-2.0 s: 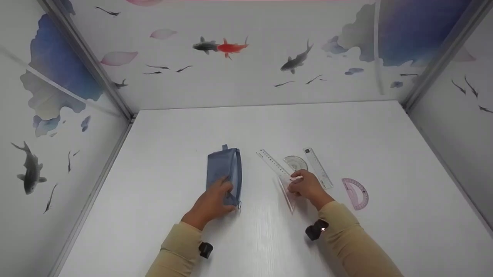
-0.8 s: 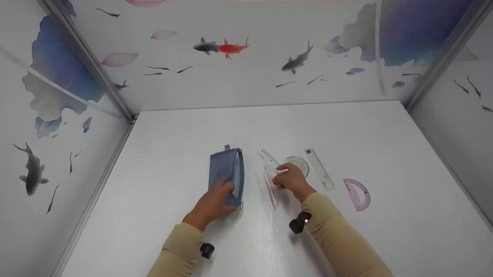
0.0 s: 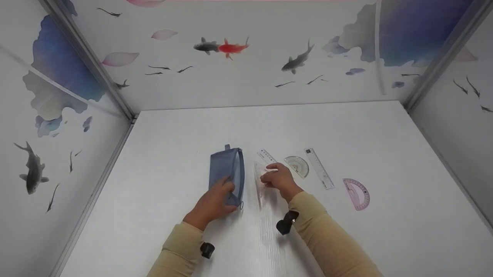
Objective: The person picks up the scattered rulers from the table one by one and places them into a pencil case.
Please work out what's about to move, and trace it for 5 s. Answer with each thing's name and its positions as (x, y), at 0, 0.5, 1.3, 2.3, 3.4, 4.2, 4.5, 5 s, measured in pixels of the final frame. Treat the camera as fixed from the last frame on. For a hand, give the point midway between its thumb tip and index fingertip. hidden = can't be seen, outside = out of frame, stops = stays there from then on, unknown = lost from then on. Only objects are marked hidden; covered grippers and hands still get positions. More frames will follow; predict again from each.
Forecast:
pink transparent set square: (260, 183) (254, 184) (247, 183) (245, 181) hidden hidden hidden hidden
right hand: (267, 173) (261, 173) (255, 174) (252, 177) (253, 180) (251, 180) (252, 179) (258, 178)

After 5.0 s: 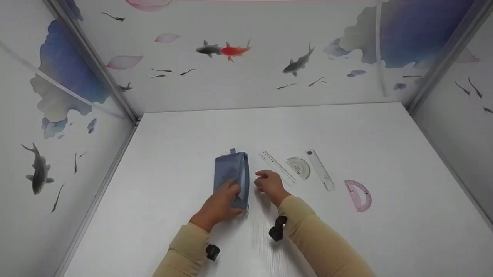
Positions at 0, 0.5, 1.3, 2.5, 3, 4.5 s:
right hand: (260, 179) (269, 177) (288, 172) (316, 177) (325, 179) (348, 182)

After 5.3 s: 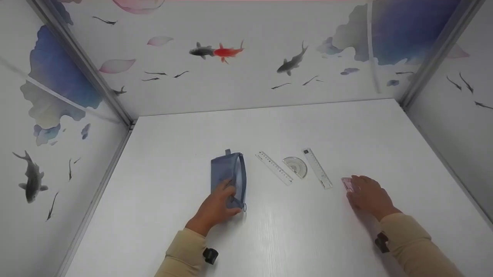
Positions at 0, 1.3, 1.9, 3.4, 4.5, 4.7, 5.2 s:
pink protractor: (349, 186) (350, 188) (351, 189) (353, 189) (346, 185) (343, 184) (332, 181)
right hand: (352, 184) (356, 185) (357, 186) (359, 187) (349, 180) (345, 179) (333, 176)

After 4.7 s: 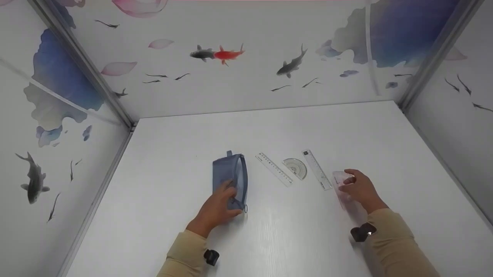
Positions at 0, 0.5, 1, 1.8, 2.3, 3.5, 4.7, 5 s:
pink protractor: (341, 184) (330, 181) (319, 180) (300, 179) (287, 179) (267, 178) (255, 177) (253, 177)
right hand: (345, 180) (333, 177) (323, 175) (303, 175) (292, 176) (271, 176) (259, 175) (258, 175)

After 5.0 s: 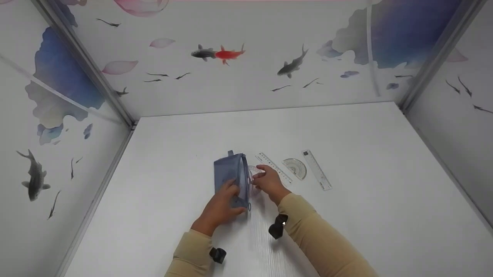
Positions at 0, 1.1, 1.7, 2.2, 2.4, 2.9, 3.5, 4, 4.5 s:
right hand: (257, 175) (255, 178) (254, 180) (255, 181) (256, 180) (261, 179) (271, 176) (282, 175) (294, 174)

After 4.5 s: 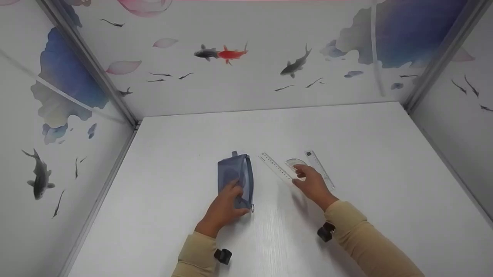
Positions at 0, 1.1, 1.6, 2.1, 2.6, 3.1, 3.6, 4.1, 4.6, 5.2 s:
right hand: (297, 174) (311, 176) (320, 176) (327, 173) (328, 176) (328, 180) (329, 180) (330, 182) (330, 183) (333, 180)

